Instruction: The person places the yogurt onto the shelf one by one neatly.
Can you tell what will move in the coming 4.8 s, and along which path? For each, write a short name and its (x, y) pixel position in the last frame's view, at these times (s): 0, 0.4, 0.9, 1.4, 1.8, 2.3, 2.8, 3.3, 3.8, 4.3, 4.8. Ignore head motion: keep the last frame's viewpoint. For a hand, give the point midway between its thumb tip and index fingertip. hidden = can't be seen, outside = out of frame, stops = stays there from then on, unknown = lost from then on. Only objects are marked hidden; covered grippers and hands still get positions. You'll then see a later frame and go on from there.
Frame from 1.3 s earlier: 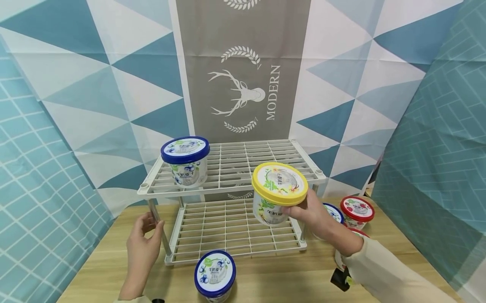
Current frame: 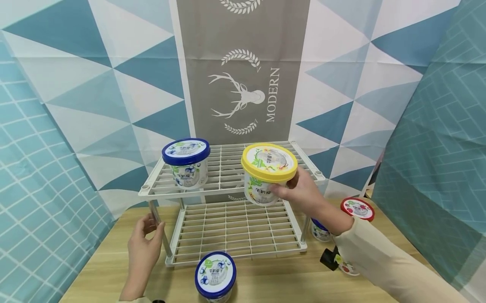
yogurt tub with yellow lid: (268, 173) (264, 171) (264, 167) (258, 165) (253, 161) (249, 158) (246, 157) (244, 157) (241, 157) (239, 158) (237, 158)
right hand: (267, 177) (264, 171) (263, 166) (257, 163) (252, 160) (247, 157) (245, 156) (243, 156) (239, 156) stops

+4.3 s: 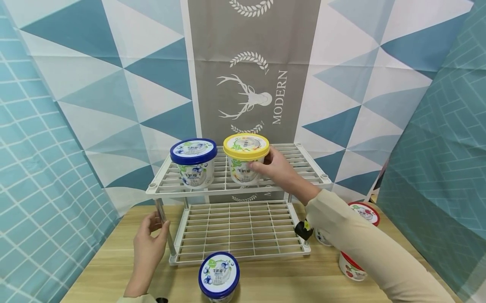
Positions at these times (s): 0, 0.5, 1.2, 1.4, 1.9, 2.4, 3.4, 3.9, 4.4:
right hand: (244, 157) (242, 157) (239, 158) (239, 158) (237, 159) (236, 159) (246, 159) (260, 162) (271, 174)

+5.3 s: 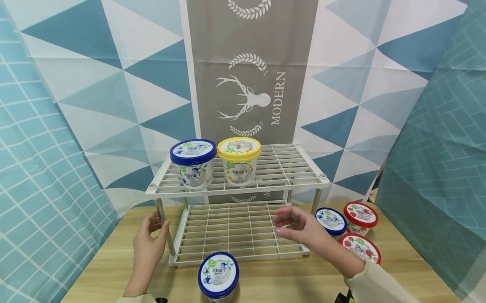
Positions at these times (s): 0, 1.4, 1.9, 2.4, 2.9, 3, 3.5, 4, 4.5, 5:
right hand: (272, 223) (263, 257) (259, 260) (253, 265) (244, 274) (243, 274) (237, 277) (232, 278) (227, 281) (224, 282)

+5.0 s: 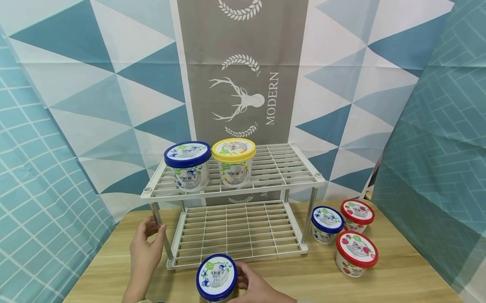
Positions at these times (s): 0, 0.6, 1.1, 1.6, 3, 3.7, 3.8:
yogurt tub with blue lid: (217, 280) (217, 280) (217, 280) (218, 280) (242, 271) (258, 256) (258, 255)
right hand: (222, 284) (219, 284) (215, 283) (216, 283) (240, 272) (256, 259) (258, 257)

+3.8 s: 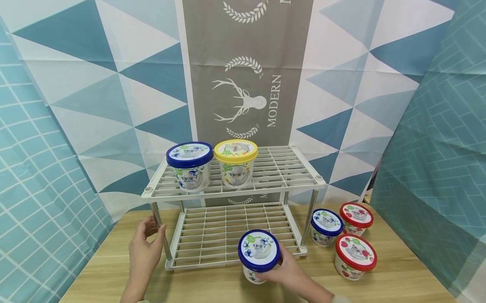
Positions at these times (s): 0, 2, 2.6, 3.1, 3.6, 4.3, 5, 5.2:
yogurt tub with blue lid: (258, 257) (282, 235) (285, 227) (289, 221) (289, 212) (291, 201) (290, 183) (291, 179)
right hand: (258, 259) (282, 233) (285, 226) (289, 219) (290, 209) (292, 197) (291, 179) (290, 175)

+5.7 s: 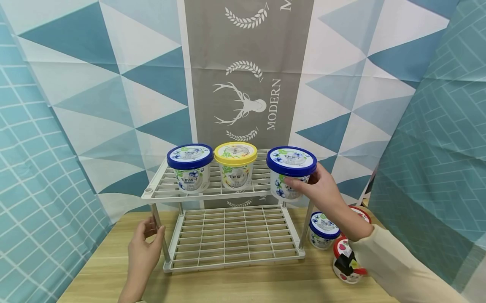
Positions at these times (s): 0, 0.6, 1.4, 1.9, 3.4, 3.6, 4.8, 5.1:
yogurt tub with blue lid: (290, 173) (287, 169) (286, 166) (283, 165) (281, 163) stops
right hand: (288, 170) (284, 165) (283, 162) (281, 161) (278, 159) stops

